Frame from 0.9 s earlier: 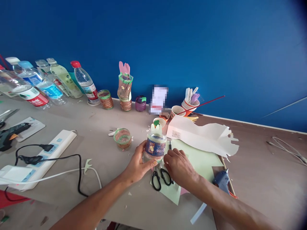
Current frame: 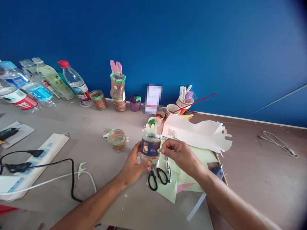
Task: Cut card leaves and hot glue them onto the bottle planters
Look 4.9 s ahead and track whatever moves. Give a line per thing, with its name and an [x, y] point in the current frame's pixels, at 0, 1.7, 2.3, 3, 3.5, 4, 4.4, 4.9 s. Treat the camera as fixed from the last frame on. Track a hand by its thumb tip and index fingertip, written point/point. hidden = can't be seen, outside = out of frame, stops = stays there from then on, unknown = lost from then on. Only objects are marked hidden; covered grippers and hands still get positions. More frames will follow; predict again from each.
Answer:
right hand: [162, 149]/[164, 153] [151, 149]/[149, 150] [167, 142]/[158, 147] [158, 147]/[150, 147] [158, 146]/[154, 152] [157, 146]/[154, 152] [155, 144]/[153, 151] [153, 142]/[149, 145]

